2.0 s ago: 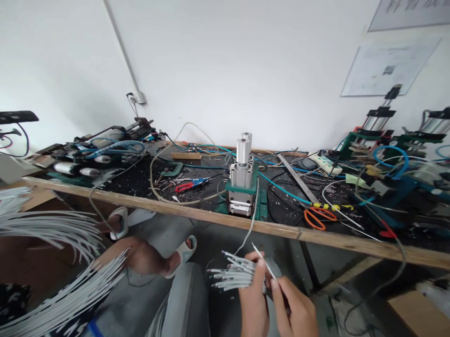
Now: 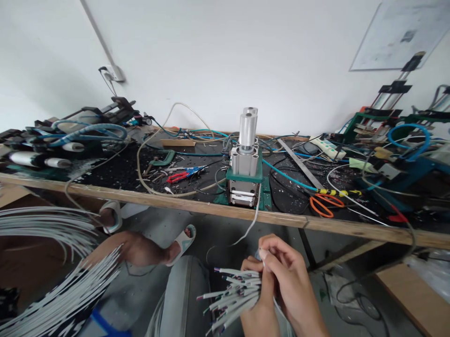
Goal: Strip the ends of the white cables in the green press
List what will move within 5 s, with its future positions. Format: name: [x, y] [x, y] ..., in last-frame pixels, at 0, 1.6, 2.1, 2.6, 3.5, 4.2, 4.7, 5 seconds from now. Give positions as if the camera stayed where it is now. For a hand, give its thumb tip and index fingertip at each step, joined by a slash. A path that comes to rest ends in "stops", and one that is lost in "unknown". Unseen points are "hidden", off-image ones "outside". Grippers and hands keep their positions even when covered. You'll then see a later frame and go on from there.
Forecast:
bundle of white cables: [243, 293] [237, 282] [235, 279] [234, 273] [234, 251] [259, 248] [260, 252] [260, 255]
left hand: [266, 259]/[270, 275] [255, 254]/[257, 261] [255, 254]/[256, 259] [251, 249]/[252, 253] [250, 232]/[251, 243] [247, 207]/[238, 219] [246, 205]/[240, 214] [243, 204]/[238, 212]
right hand: [260, 250]/[262, 257] [254, 236]/[256, 241] [254, 232]/[254, 238] [250, 227]/[252, 229] [250, 214]/[253, 220] [302, 197]/[303, 201] [302, 200]/[304, 205] [303, 202]/[305, 207]

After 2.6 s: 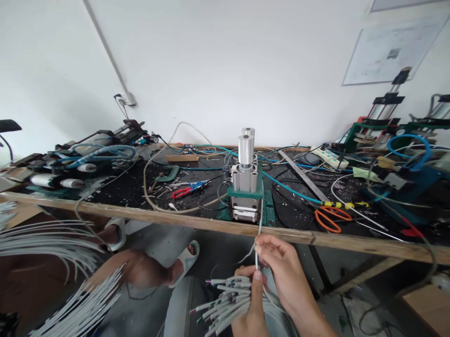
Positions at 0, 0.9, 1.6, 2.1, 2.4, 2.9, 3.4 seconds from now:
bundle of white cables: [239, 298] [238, 272] [264, 269] [265, 273] [265, 276] stops
left hand: [255, 269]/[257, 273] [254, 250]/[256, 262] [250, 224]/[242, 236] [249, 221]/[243, 230] stops
right hand: [254, 246]/[256, 247] [253, 231]/[257, 238] [306, 211]/[308, 215] [306, 214]/[309, 219] [307, 216]/[310, 221] stops

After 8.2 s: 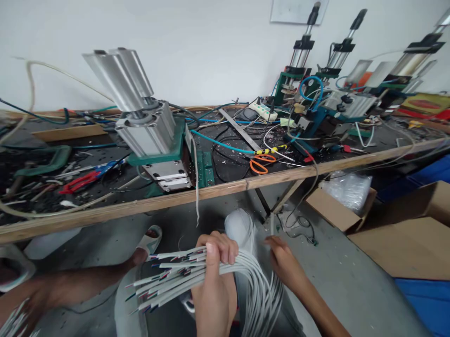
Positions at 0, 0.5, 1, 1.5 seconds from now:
bundle of white cables: [250, 270] [245, 263] [233, 265] [200, 282]
right hand: [266, 247]/[265, 249] [254, 237]/[250, 239] [260, 266]/[251, 264] [248, 269]/[240, 266]

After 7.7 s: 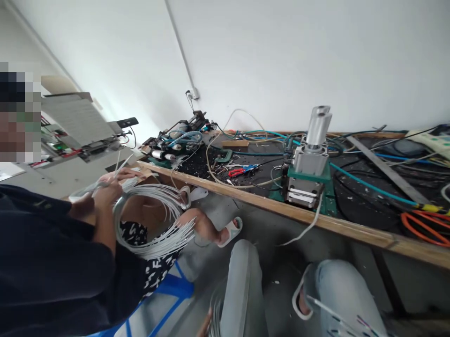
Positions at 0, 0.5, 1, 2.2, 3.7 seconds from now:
bundle of white cables: [341, 324] [177, 247] [261, 256] [280, 230] [285, 233]
left hand: [178, 222]/[186, 221] [172, 257]/[173, 251] [241, 158]/[239, 159] [237, 207]/[238, 206] [316, 249]/[322, 243]

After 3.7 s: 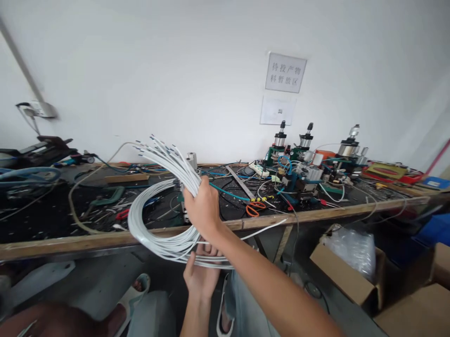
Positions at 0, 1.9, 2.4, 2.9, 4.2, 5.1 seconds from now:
bundle of white cables: [172, 248] [151, 288] [105, 286] [111, 273] [108, 269] [110, 264]
left hand: [197, 249]/[203, 244] [129, 241]/[125, 236] [190, 271]/[179, 242] [193, 260]/[197, 251] [191, 254]/[192, 247] [190, 248]/[188, 244]
right hand: [190, 187]/[193, 185] [203, 244]/[199, 263] unknown

